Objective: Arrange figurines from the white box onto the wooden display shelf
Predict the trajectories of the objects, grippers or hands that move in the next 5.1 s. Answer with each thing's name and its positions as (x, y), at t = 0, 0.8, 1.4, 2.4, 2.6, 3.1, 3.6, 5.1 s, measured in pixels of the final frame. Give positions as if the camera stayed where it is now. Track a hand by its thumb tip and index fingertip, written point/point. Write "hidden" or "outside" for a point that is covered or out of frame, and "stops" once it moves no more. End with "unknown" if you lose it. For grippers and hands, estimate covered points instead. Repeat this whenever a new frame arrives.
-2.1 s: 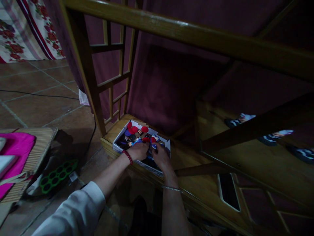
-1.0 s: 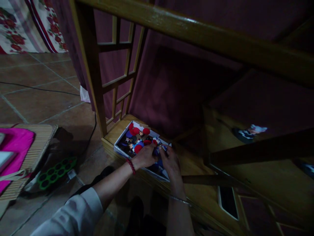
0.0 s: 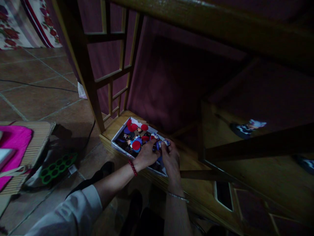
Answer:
purple and white figurine: (159, 146) (161, 143) (163, 142) (159, 160) (162, 192) hidden hidden hidden
left hand: (158, 152)/(161, 143) (161, 149)/(163, 138) (160, 146)/(162, 138) (157, 162)/(156, 158) (159, 195)/(159, 192) unknown
right hand: (163, 142)/(164, 139) (168, 142)/(166, 139) (169, 141)/(168, 137) (164, 159)/(162, 149) (169, 194)/(166, 173) unknown

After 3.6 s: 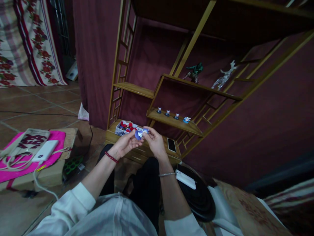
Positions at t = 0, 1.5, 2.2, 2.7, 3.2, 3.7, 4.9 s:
left hand: (135, 131)/(142, 136) (136, 130)/(142, 135) (137, 130)/(142, 137) (137, 132)/(143, 138) (137, 132)/(143, 138) (138, 133)/(143, 138) (138, 137)/(142, 136)

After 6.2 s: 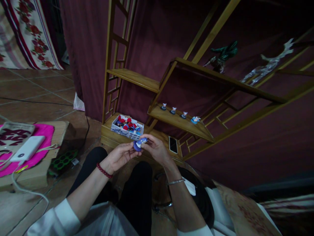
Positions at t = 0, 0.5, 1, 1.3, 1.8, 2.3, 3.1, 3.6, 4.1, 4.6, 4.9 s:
left hand: (134, 144)/(139, 146) (134, 146)/(139, 147) (136, 146)/(140, 145) (136, 146)/(140, 142) (137, 147)/(138, 138) (137, 148)/(137, 136) (136, 149)/(137, 135) (137, 149)/(136, 135) (137, 150)/(136, 136) (135, 149)/(138, 135) (139, 148)/(137, 135)

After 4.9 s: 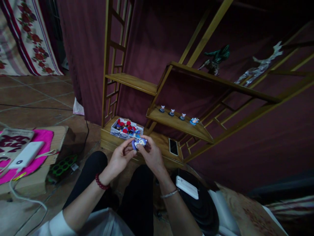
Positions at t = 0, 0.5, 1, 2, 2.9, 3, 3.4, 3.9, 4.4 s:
purple and white figurine: (139, 142) (140, 144) (143, 148) (147, 148) (143, 141) (144, 140) (150, 137) (159, 128) (164, 119)
left hand: (137, 152)/(136, 138) (140, 154)/(137, 140) (143, 158)/(140, 144) (150, 160)/(145, 146) (145, 150)/(141, 140) (145, 148)/(141, 139) (149, 141)/(147, 135) (155, 134)/(155, 127) (157, 124)/(160, 118)
right hand: (139, 145)/(140, 137) (140, 147)/(141, 139) (143, 152)/(145, 140) (149, 155)/(148, 144) (142, 147)/(142, 139) (143, 147)/(142, 139) (147, 142)/(147, 134) (157, 133)/(158, 125) (162, 123)/(163, 116)

